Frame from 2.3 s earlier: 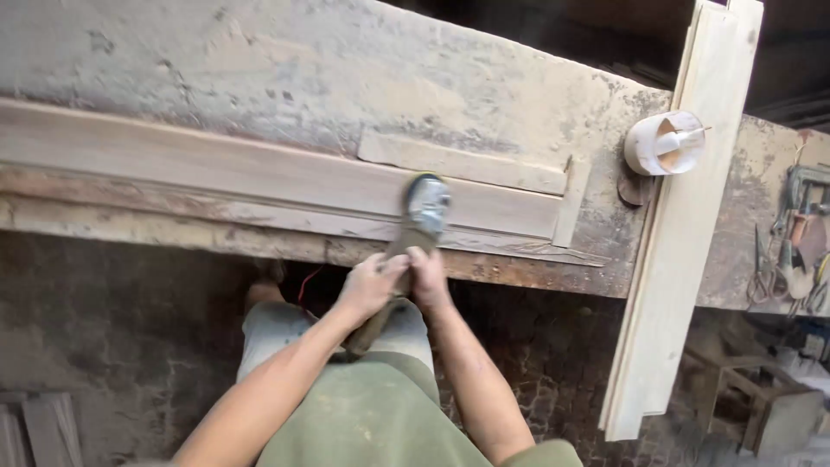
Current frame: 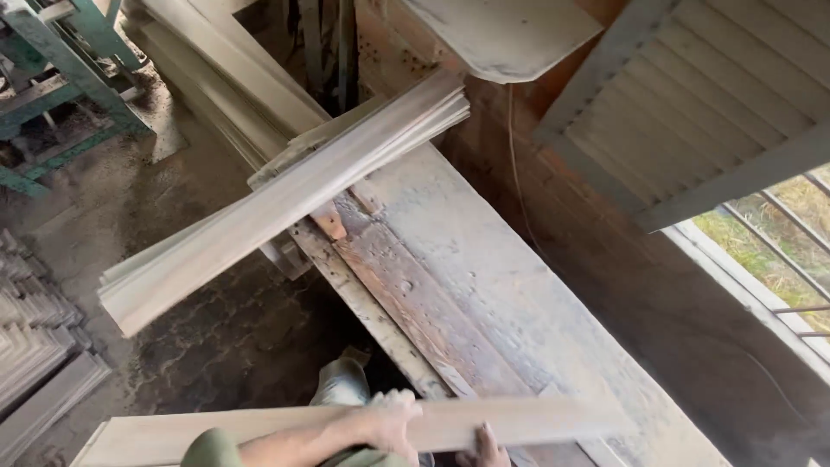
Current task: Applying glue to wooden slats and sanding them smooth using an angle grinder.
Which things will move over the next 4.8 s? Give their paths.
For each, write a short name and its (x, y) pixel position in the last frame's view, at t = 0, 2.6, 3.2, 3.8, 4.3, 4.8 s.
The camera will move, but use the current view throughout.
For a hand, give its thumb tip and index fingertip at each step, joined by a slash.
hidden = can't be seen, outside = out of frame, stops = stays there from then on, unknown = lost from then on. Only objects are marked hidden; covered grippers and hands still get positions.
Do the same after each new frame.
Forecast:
pale wooden slat: hidden outside outside (446, 397) (448, 345) (469, 380)
left hand: (411, 457)/(415, 419) outside outside (430, 358)/(426, 353) (456, 399)/(448, 406) (439, 347)/(441, 338)
right hand: (479, 414)/(467, 419) outside outside outside outside outside

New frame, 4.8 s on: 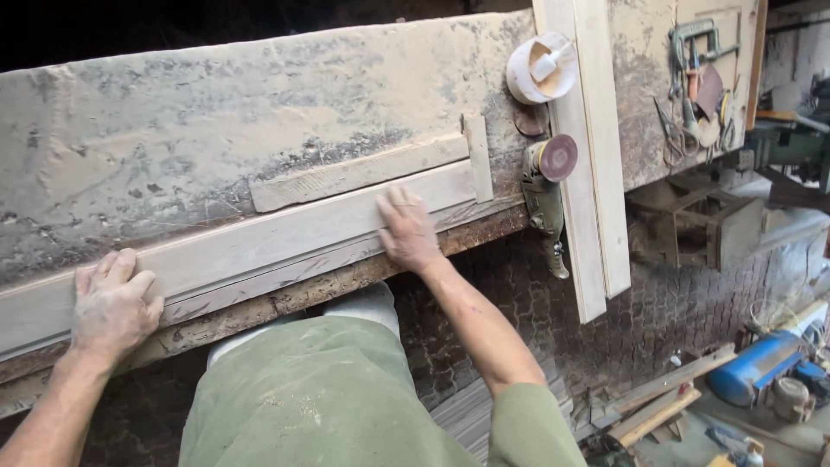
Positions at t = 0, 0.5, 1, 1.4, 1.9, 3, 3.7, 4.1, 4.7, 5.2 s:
angle grinder with sanding pad: (545, 204) (545, 204) (546, 192) (562, 195) (562, 198) (568, 189) stops
pale wooden slat: (240, 250) (284, 245) (284, 245) (284, 245) (284, 245) (284, 245) (284, 245) (284, 245) (300, 247) (306, 243)
small white glue bottle: (545, 66) (545, 66) (545, 66) (543, 60) (470, 206) (471, 226) (459, 242) (444, 236) (362, 199) (358, 199)
worn round sandpaper disc: (529, 121) (529, 121) (529, 121) (529, 121) (529, 121) (529, 121) (529, 121) (529, 121) (525, 121) (508, 146)
left hand: (155, 297)/(145, 288) (231, 270)/(211, 270) (524, 149)/(510, 146) (554, 66)/(547, 64) (492, 203)/(472, 204) (484, 225)/(473, 234) (472, 240)/(463, 237) (457, 231)/(451, 240) (377, 195)/(366, 202) (372, 193)/(361, 203)
right hand: (380, 228)/(378, 194) (429, 254)/(437, 233) (527, 211)/(557, 179) (536, 211)/(569, 181) (533, 218)/(563, 194) (555, 207)/(575, 183) (530, 72)/(526, 83) (513, 143)/(512, 149) (511, 135)/(526, 115) (502, 170)/(522, 127)

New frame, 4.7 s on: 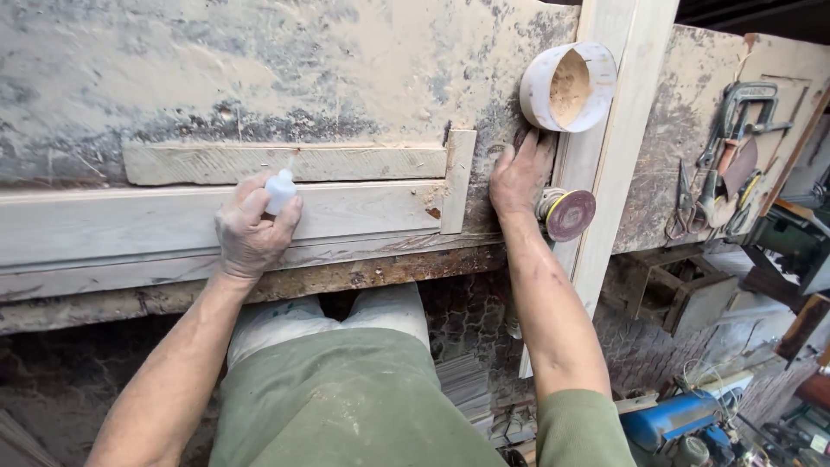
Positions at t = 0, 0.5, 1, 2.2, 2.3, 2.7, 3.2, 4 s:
pale wooden slat: (201, 221) (207, 220) (200, 215) (262, 211) (259, 215) (255, 214) (184, 205) (184, 205)
small white glue bottle: (279, 192) (272, 191) (286, 190) (296, 183) (298, 182) (300, 183) (436, 243) (437, 239)
worn round sandpaper disc: (525, 140) (494, 169) (468, 188) (421, 227) (427, 225) (429, 213) (509, 219) (507, 215)
left hand: (297, 194)/(281, 198) (292, 189)/(275, 198) (298, 183)/(278, 196) (293, 184)/(278, 203) (297, 185)/(284, 192) (300, 187)/(285, 184) (429, 244)/(410, 252) (425, 245)/(410, 251)
right hand: (504, 151)/(529, 133) (479, 194)/(518, 150) (453, 200)/(480, 182) (412, 241)/(406, 224) (407, 226)/(410, 222) (413, 217)/(415, 203) (500, 228)/(497, 211) (493, 225)/(492, 207)

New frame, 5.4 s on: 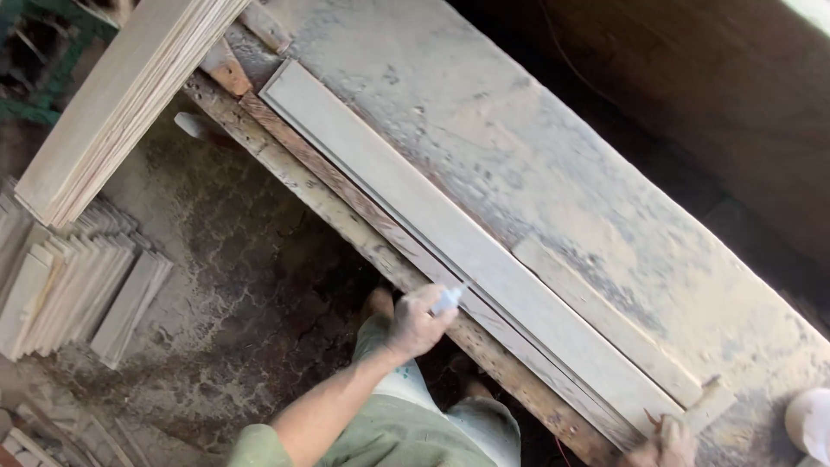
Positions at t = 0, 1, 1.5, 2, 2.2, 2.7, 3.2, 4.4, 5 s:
angle grinder with sanding pad: outside outside outside outside outside outside outside (460, 334) (584, 405)
pale wooden slat: (460, 249) (446, 232) (445, 231) (417, 220) stops
small white glue bottle: (446, 301) (325, 157) (276, 117) (352, 189) (424, 239) (628, 327) outside stops
worn round sandpaper disc: (668, 425) (513, 229) (511, 227) (505, 223) (618, 309) (783, 456) stops
left hand: (451, 303)/(441, 316) (312, 143)/(303, 146) (266, 97)/(261, 101) (351, 187)/(358, 166) (430, 249)/(446, 228) outside (767, 441)/(797, 423) (409, 385)/(427, 356) (564, 419)/(557, 420)
right hand: (653, 425)/(657, 416) (453, 191)/(452, 184) (450, 189)/(446, 183) (496, 210)/(503, 190) (628, 313)/(636, 291) outside outside (468, 361)/(468, 327) (593, 421)/(596, 398)

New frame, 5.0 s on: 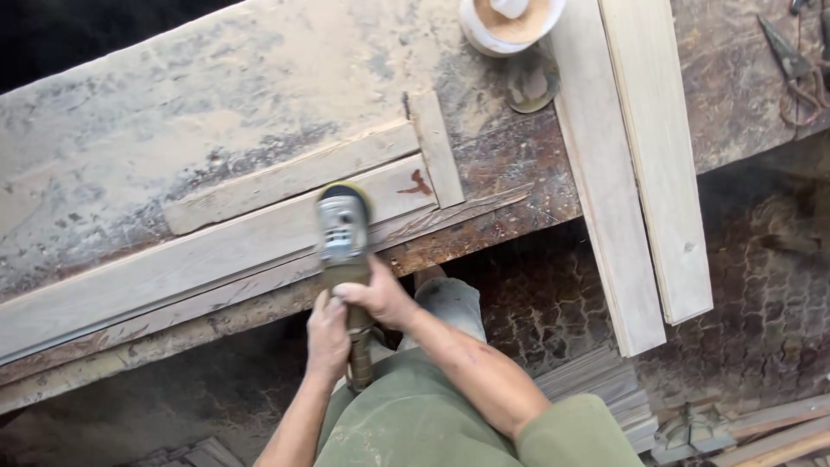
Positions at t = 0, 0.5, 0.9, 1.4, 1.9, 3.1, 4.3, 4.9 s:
angle grinder with sanding pad: (346, 270) (406, 262) (409, 258) (408, 246) (320, 270) outside (299, 284) (218, 313)
left hand: (340, 302)/(354, 298) (402, 294)/(402, 289) (403, 286)/(405, 276) (401, 284)/(408, 273) (314, 312)/(333, 305) outside (261, 316)/(277, 297) (174, 354)/(206, 331)
right hand: (332, 290)/(337, 260) (393, 284)/(396, 253) (397, 277)/(400, 251) (413, 273)/(396, 270) (309, 297)/(313, 286) outside (322, 295)/(307, 278) (229, 319)/(220, 313)

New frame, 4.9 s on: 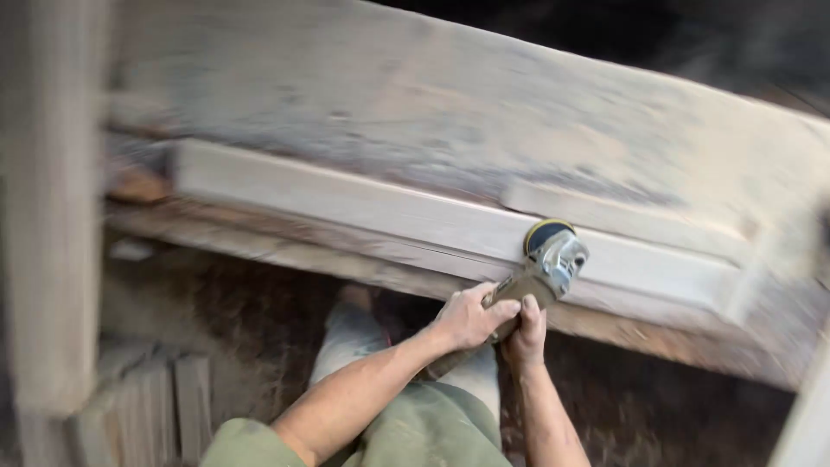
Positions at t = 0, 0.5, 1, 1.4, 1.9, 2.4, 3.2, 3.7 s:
angle grinder with sanding pad: (525, 288) (200, 224) (262, 244) (208, 249) (601, 313) (572, 310) (218, 261) (645, 352)
left hand: (522, 308)/(506, 297) (195, 249)/(215, 249) (244, 277)/(262, 278) (202, 272)/(216, 268) (614, 337)/(593, 321) (572, 339)/(552, 329) (207, 292)/(233, 290) (651, 390)/(611, 359)
right hand: (531, 299)/(510, 287) (182, 240)/(192, 219) (241, 257)/(238, 260) (179, 261)/(209, 241) (583, 328)/(585, 308) (575, 317)/(556, 312) (194, 275)/(217, 260) (628, 360)/(632, 339)

